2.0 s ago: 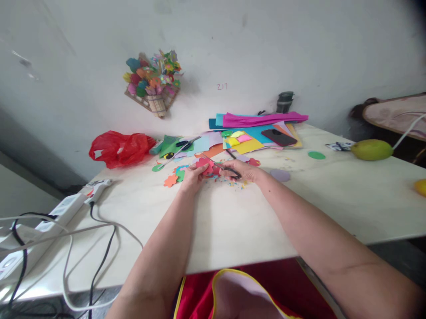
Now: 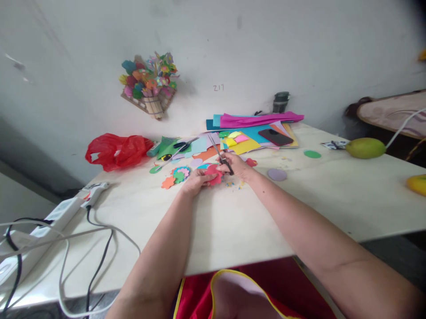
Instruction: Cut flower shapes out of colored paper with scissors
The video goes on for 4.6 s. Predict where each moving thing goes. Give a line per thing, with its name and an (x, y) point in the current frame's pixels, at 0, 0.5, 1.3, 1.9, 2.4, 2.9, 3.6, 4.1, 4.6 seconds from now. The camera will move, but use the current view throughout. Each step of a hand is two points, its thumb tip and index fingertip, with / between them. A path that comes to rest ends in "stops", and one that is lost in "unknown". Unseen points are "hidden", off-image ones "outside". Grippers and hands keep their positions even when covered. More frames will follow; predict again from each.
black-handled scissors: (220, 157) (225, 154) (225, 154) (230, 154) (225, 153) (221, 157) (221, 166) stops
red paper flower: (213, 175) (214, 171) (214, 168) (215, 169) (215, 167) (211, 170) (203, 165) stops
left hand: (219, 176)/(216, 179) (215, 172)/(209, 176) (203, 159)/(207, 172) (211, 169)/(210, 164) (212, 168)/(212, 161) (216, 171)/(214, 170) (204, 163)/(203, 163) stops
right hand: (215, 170)/(218, 161) (217, 165)/(222, 157) (218, 161)/(223, 156) (219, 158)/(227, 156) (217, 163)/(222, 157) (213, 168)/(218, 160) (214, 167)/(220, 173) (211, 170)/(217, 175) (211, 170)/(217, 174)

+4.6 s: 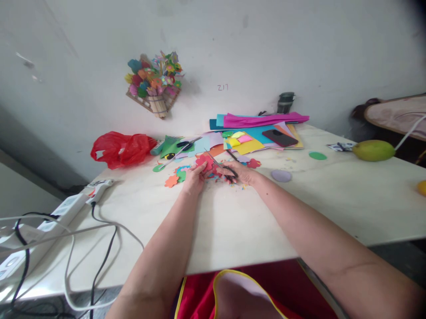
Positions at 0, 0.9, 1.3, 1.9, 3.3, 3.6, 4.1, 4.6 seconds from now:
black-handled scissors: (222, 167) (222, 168) (222, 167) (222, 167) (224, 166) (226, 166) (227, 166) (226, 159)
red paper flower: (206, 163) (206, 164) (206, 164) (206, 164) (207, 163) (208, 164) (211, 166) (214, 172)
left hand: (208, 162)/(205, 162) (207, 162)/(204, 162) (207, 162)/(204, 162) (207, 162)/(204, 162) (208, 162)/(206, 163) (211, 163)/(209, 164) (214, 164)/(213, 165) (219, 170)/(218, 172)
right hand: (214, 169)/(220, 174) (215, 169)/(221, 175) (215, 169)/(220, 175) (215, 169)/(220, 174) (217, 169)/(224, 174) (220, 169)/(225, 174) (220, 169)/(226, 173) (221, 170)/(225, 165)

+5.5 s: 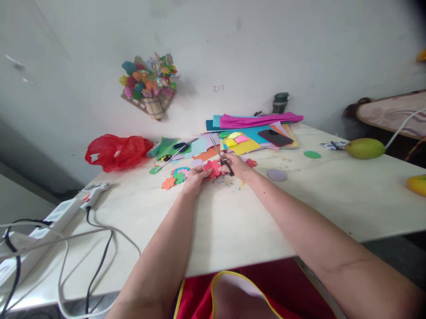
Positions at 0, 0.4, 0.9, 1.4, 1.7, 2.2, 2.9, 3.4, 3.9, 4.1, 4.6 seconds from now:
black-handled scissors: (222, 159) (222, 159) (219, 166) (219, 166) (219, 167) (218, 166) (218, 166) (219, 165) (223, 167) stops
red paper flower: (212, 169) (207, 165) (204, 162) (204, 161) (203, 161) (203, 162) (203, 161) (204, 163) stops
left hand: (215, 169)/(210, 173) (210, 165)/(205, 168) (205, 164)/(200, 167) (207, 162)/(202, 166) (208, 159)/(203, 162) (208, 160)/(203, 162) (208, 160)/(203, 161) (208, 161)/(204, 163) (208, 165)/(205, 165) stops
right hand: (217, 171)/(218, 162) (215, 169)/(219, 165) (213, 169)/(220, 174) (212, 166)/(217, 174) (210, 166)/(217, 174) (210, 167)/(217, 173) (210, 167)/(216, 173) (211, 167)/(218, 171) (216, 168)/(223, 175) stops

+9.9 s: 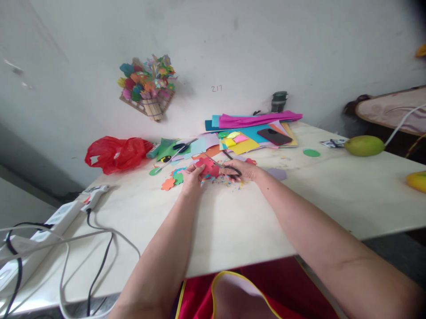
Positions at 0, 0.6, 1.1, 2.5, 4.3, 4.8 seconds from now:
black-handled scissors: (224, 168) (226, 168) (226, 167) (222, 159) (219, 168) (218, 168)
red paper flower: (208, 167) (207, 166) (209, 168) (216, 173) (205, 166) (205, 165)
left hand: (206, 164)/(201, 168) (206, 163)/(202, 165) (207, 164)/(202, 167) (218, 173)/(215, 177) (204, 162)/(199, 167) (206, 162)/(200, 165)
right hand: (217, 170)/(224, 173) (219, 171)/(225, 174) (219, 171)/(224, 175) (219, 170)/(220, 162) (210, 177)/(218, 174) (213, 177)/(219, 171)

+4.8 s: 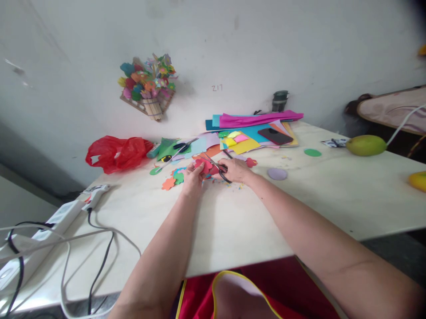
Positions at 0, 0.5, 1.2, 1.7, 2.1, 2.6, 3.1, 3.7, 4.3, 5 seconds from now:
black-handled scissors: (218, 167) (218, 168) (218, 167) (218, 166) (218, 166) (225, 165) (226, 164) (226, 166) (222, 159) (222, 162)
red paper flower: (205, 165) (204, 165) (205, 165) (205, 165) (205, 165) (208, 166) (209, 168) (212, 171) (216, 174) (211, 169)
left hand: (206, 161)/(200, 165) (206, 162)/(201, 165) (206, 163)/(201, 165) (206, 163)/(200, 165) (206, 163)/(200, 166) (205, 163)/(200, 166) (208, 164)/(205, 166) (214, 168)/(208, 172) (218, 172)/(213, 174) (211, 166)/(206, 168)
right hand: (213, 176)/(219, 170) (213, 175)/(219, 170) (213, 175)/(218, 169) (212, 175)/(218, 170) (212, 176)/(220, 171) (215, 171)/(222, 170) (218, 167)/(224, 172) (219, 170)/(225, 173) (219, 169)/(219, 161) (218, 170)/(220, 167)

